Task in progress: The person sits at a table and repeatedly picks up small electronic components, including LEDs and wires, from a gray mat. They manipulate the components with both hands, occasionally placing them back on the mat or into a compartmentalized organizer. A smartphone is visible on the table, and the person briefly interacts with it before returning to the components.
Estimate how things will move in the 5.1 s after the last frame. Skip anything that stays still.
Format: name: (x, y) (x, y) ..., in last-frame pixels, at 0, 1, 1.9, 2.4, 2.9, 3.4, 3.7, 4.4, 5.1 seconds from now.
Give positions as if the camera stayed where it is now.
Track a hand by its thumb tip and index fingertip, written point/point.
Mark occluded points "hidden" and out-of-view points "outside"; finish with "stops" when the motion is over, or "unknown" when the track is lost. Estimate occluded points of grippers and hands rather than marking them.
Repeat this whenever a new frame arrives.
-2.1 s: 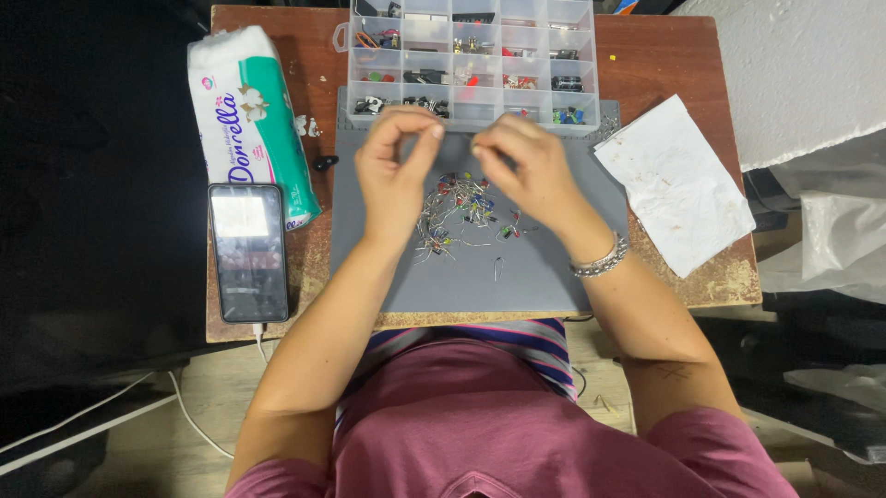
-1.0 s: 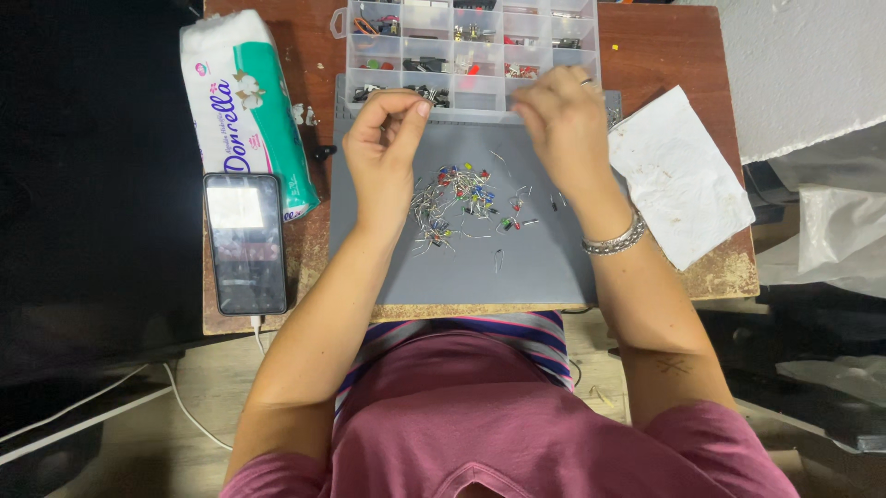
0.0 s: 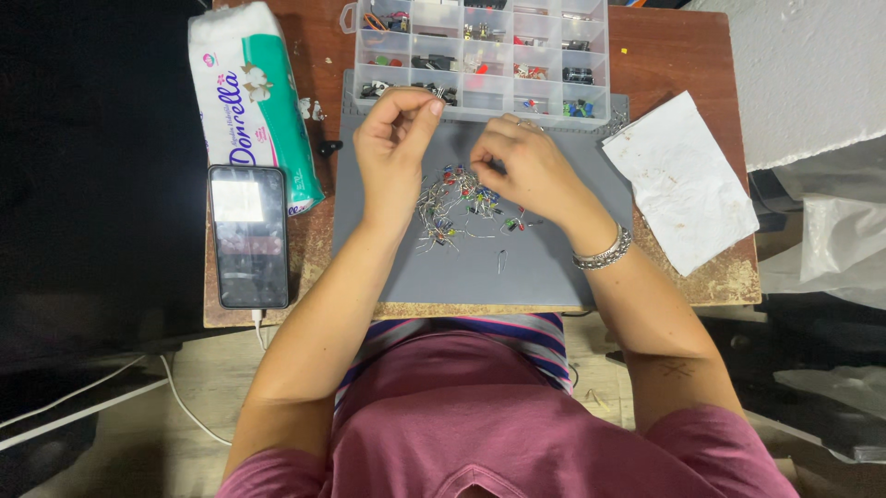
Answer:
small LED with long wire legs: (472, 170) (474, 158) (479, 143) (476, 133) (480, 136) (476, 127) (473, 130) (486, 132) (492, 136)
left hand: (436, 104)/(435, 110) (458, 113)/(461, 111) (474, 126)/(474, 119) (472, 125)/(473, 119) (472, 125)/(475, 118) (470, 126)/(472, 118) (468, 119)/(473, 109) (482, 155)/(494, 108) (488, 150)/(491, 143)
right hand: (479, 164)/(481, 166) (477, 151)/(476, 149) (475, 167)/(475, 162) (470, 173)/(472, 172) (446, 190)/(447, 193) (443, 190)/(445, 193) (474, 145)/(472, 145) (489, 132)/(493, 146) (500, 118)/(495, 136)

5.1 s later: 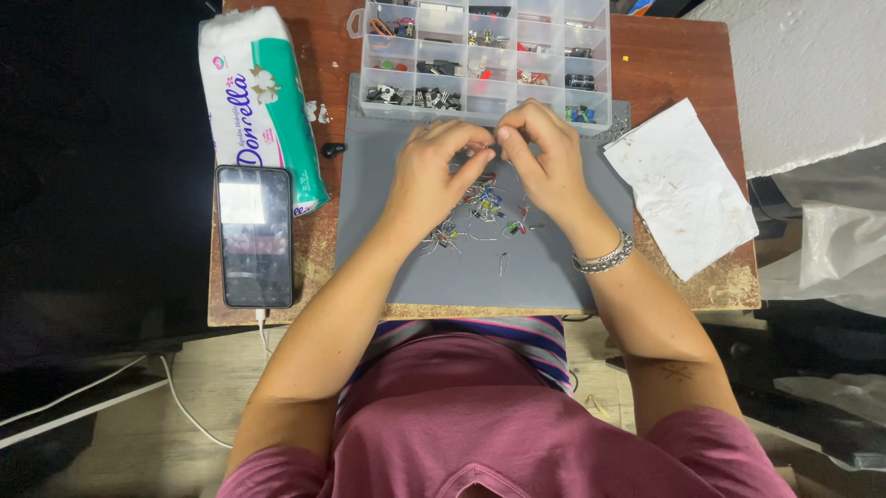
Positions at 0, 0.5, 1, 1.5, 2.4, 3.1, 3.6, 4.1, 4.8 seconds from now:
small LED with long wire legs: (496, 140) (496, 146) (500, 141) (484, 141) (536, 83) hidden hidden hidden hidden
small yellow LED: (461, 149) (461, 149) (461, 149) (461, 149) (461, 149) (453, 149) (483, 128) (481, 132) (476, 138)
left hand: (491, 153)/(494, 146) (492, 155)/(495, 150) (490, 146)/(502, 141) (485, 148)/(484, 146) (454, 118)/(456, 124) (428, 104)/(436, 107) (476, 130)/(474, 118) (480, 132)/(479, 123) (473, 125)/(474, 125)
right hand: (503, 122)/(499, 139) (506, 126)/(497, 144) (517, 117)/(507, 135) (489, 138)/(487, 139) (547, 91)/(542, 86) (458, 158)/(458, 155) (494, 129)/(491, 129) (485, 140)/(486, 139) (483, 148)/(477, 144)

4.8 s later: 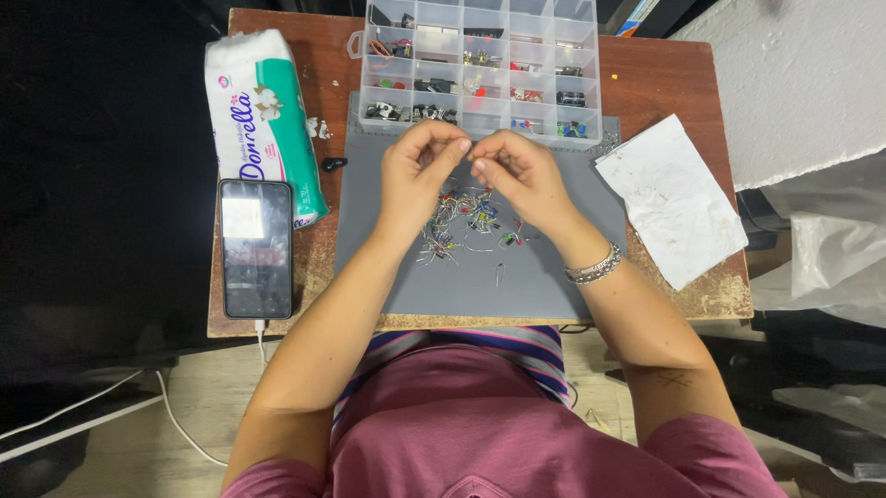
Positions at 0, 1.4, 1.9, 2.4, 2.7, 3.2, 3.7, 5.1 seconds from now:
small yellow LED: (471, 152) (475, 150) (484, 145) (486, 149) (488, 151) (494, 160) (494, 172) (487, 160)
left hand: (468, 140)/(469, 140) (472, 144)/(472, 145) (476, 149)/(476, 147) (483, 156)/(483, 148) (485, 158)/(487, 151) (493, 168)/(493, 150) (501, 175)/(505, 161) (479, 155)/(483, 156)
right hand: (478, 162)/(472, 158) (482, 159)/(476, 160) (500, 143)/(490, 145) (500, 144)/(490, 150) (502, 142)/(493, 148) (510, 142)/(498, 154) (510, 150)/(497, 165) (500, 154)/(489, 161)

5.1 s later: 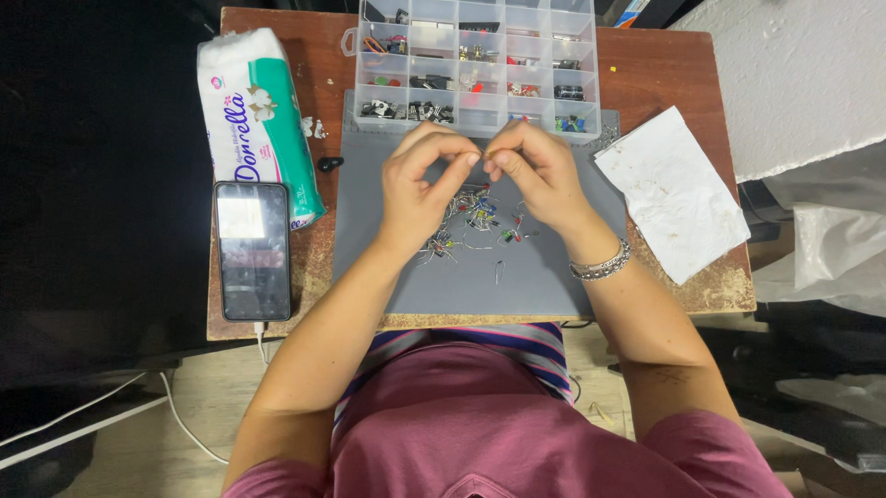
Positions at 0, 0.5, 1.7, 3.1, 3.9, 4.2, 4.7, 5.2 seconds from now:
small yellow LED: (483, 156) (490, 143) (531, 110) hidden hidden hidden hidden hidden
small red LED: hidden hidden (453, 190) (447, 195) (473, 160) (475, 159) (478, 157) (482, 162)
left hand: (475, 152)/(479, 153) (459, 136)/(459, 118) (445, 127)/(448, 127) (427, 120)/(428, 115) (473, 151)/(471, 145) (468, 158)/(472, 149) (476, 168)/(472, 155) (477, 187)/(478, 182)
right hand: (497, 150)/(486, 158) (501, 137)/(496, 143) (540, 106)/(536, 106) (451, 196)/(452, 193) (480, 153)/(477, 157) (486, 149)/(482, 153) stops

